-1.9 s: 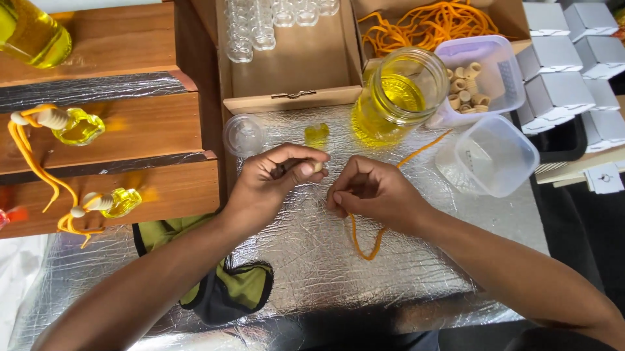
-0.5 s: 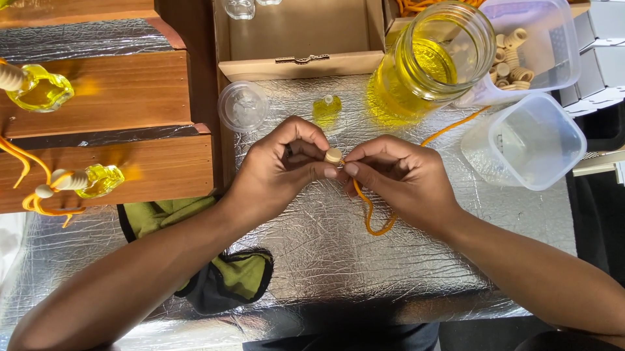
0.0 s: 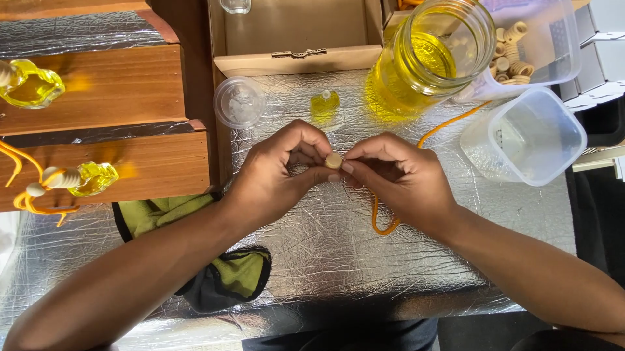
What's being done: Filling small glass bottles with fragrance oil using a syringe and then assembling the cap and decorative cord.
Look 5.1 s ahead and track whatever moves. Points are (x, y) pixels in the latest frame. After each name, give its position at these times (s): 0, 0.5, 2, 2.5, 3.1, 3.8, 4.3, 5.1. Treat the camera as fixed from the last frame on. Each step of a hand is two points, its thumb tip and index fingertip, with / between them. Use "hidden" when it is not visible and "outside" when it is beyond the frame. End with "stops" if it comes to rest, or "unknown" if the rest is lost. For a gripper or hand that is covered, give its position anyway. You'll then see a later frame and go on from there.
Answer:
ribbed wooden bottle cap: (333, 161) (329, 155) (334, 166) (338, 164) (339, 162) (341, 163) (351, 161) (344, 169)
orange cord: (393, 225) (387, 219) (386, 223) (384, 217) (382, 217) (363, 165) (365, 163) (362, 169)
left hand: (338, 173)/(330, 150) (337, 167)/(330, 143) (343, 172)/(337, 157) (337, 173)/(329, 148) (327, 160)/(328, 158) (326, 161)/(329, 148) (321, 162)/(320, 159) (328, 166)/(331, 166)
right hand: (348, 167)/(345, 157) (352, 160)/(346, 152) (351, 166)/(343, 164) (343, 174)/(341, 149) (346, 165)/(341, 147) (348, 167)/(344, 148) (352, 165)/(351, 145) (346, 173)/(342, 155)

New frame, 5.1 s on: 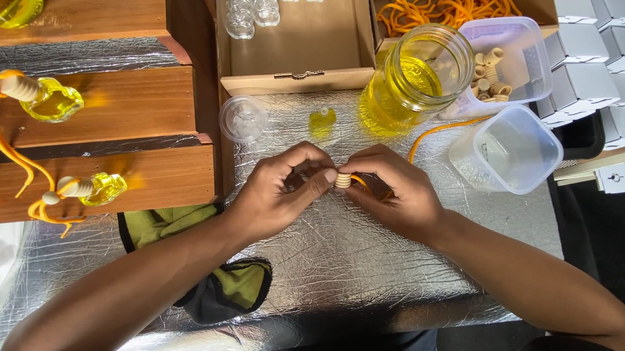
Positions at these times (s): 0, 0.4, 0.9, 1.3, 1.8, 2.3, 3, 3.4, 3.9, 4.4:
ribbed wooden bottle cap: (343, 180) (341, 181) (342, 179) (346, 174) (346, 172) (343, 176) (348, 173) (342, 228) (370, 145) (358, 159)
orange cord: (359, 180) (361, 182) (361, 180) (361, 170) (364, 170) (360, 174) (338, 173) (324, 235) (352, 160) (341, 162)
left hand: (328, 178)/(331, 178) (327, 185)/(327, 186) (328, 182)/(329, 180) (325, 200)/(331, 199) (329, 186)/(327, 193) (330, 174)/(334, 177) (331, 178)/(336, 183) (335, 198)/(357, 152) (339, 219)/(363, 233) (326, 179)/(305, 210)
right hand: (345, 184)/(341, 167) (345, 184)/(340, 168) (344, 185)/(340, 168) (346, 177)/(345, 162) (344, 177)/(345, 160) (346, 181)/(345, 164) (348, 176)/(351, 161) (334, 231)/(334, 214) (360, 155)/(371, 133) (352, 169)/(361, 148)

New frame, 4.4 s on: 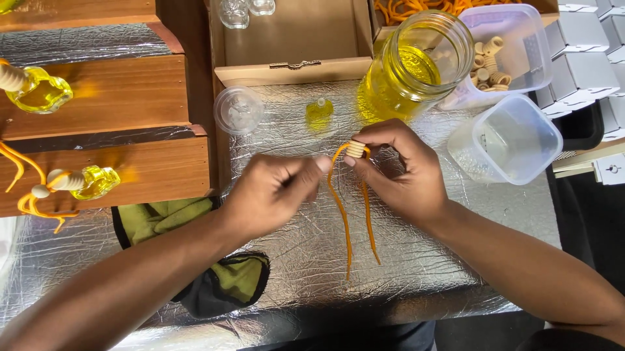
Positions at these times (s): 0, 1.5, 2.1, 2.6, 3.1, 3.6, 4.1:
ribbed wooden bottle cap: (355, 150) (335, 165) (331, 174) (337, 172) (353, 158) (350, 150) (346, 157)
orange cord: (338, 154) (340, 184) (314, 176) (341, 202) (345, 177) stops
left hand: (323, 171)/(302, 203) (333, 177)/(330, 170) (320, 158)/(322, 170) (327, 172)/(324, 166) (343, 198)/(337, 192) (350, 206)/(334, 200) (353, 213)/(367, 204)
right hand: (349, 161)/(358, 140) (347, 177)/(344, 162) (339, 178)/(348, 171) (343, 178)/(337, 159) (358, 164)/(352, 147) (359, 154)/(350, 141) (353, 160)/(344, 143)

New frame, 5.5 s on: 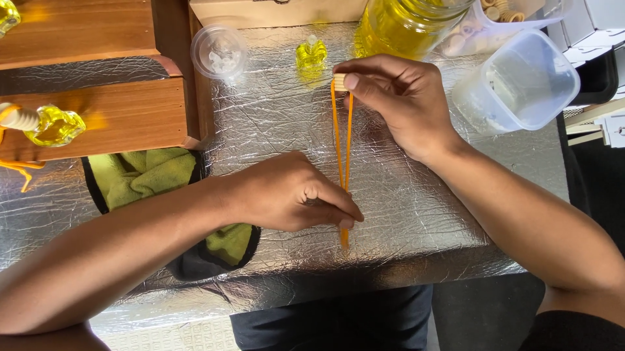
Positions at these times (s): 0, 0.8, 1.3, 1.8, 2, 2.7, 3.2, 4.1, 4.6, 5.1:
ribbed wooden bottle cap: (340, 82) (342, 80) (341, 77) (340, 80) (328, 99) (327, 102) (322, 103) (333, 106) (346, 90) (343, 93)
orange cord: (338, 139) (338, 142) (339, 138) (320, 134) (313, 147) (309, 149) (305, 148) (329, 143) (336, 149) (342, 155)
left hand: (348, 226)/(363, 220) (345, 232)/(359, 232) (345, 234)/(353, 195) (310, 102)/(307, 85) (332, 117)/(330, 83) (333, 121)/(321, 107) (330, 122)/(305, 84) (329, 115)/(330, 100) (339, 135)/(332, 122) (349, 171)/(360, 163)
right hand: (344, 84)/(339, 66) (349, 82)/(341, 64) (347, 79)/(341, 61) (347, 86)/(337, 65) (339, 104)/(326, 83) (339, 104)/(328, 89) (331, 110)/(324, 91) (346, 106)/(336, 99) (351, 86)/(361, 78) (350, 92)/(343, 78)

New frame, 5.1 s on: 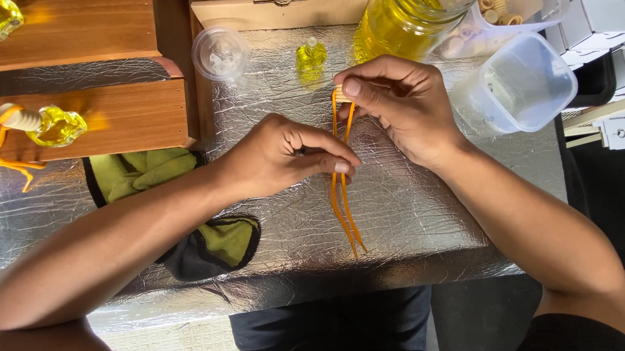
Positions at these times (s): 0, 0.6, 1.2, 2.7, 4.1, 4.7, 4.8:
ribbed wooden bottle cap: (342, 95) (344, 86) (343, 80) hidden hidden hidden hidden
orange cord: (341, 156) (343, 158) (343, 159) (326, 113) (320, 135) (322, 145) (327, 147)
left hand: (347, 172)/(358, 164) (346, 223)/(362, 216) (342, 246)/(353, 244) (322, 125)/(333, 122) (323, 109)/(328, 100) (328, 129)/(336, 113) (332, 129)/(339, 120)
right hand: (348, 94)/(342, 80) (350, 83)/(345, 75) (348, 77)/(344, 70) (339, 123)/(332, 111) (343, 115)/(339, 100) (338, 122)/(337, 109) (336, 125)/(335, 114)

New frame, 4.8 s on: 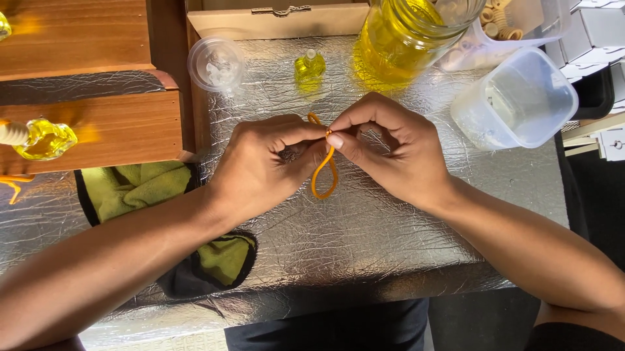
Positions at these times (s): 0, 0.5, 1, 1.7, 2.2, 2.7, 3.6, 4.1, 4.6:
orange cord: (325, 163) (344, 178) (331, 174) (329, 173) (331, 169) (332, 160) (324, 156) (323, 159) (319, 162)
left hand: (331, 144)/(337, 135) (338, 165)/(346, 146) (334, 155)/(344, 143) (338, 152)/(344, 149) (332, 143)/(337, 136) (330, 134)/(335, 126) (326, 135)/(334, 127) (329, 135)/(335, 130) (330, 139)/(333, 135)
right hand: (335, 140)/(334, 129) (338, 142)/(339, 136) (339, 134)/(327, 118) (344, 132)/(339, 131) (355, 127)/(355, 133) outside (471, 23)/(444, 14) (471, 23)/(444, 15) outside

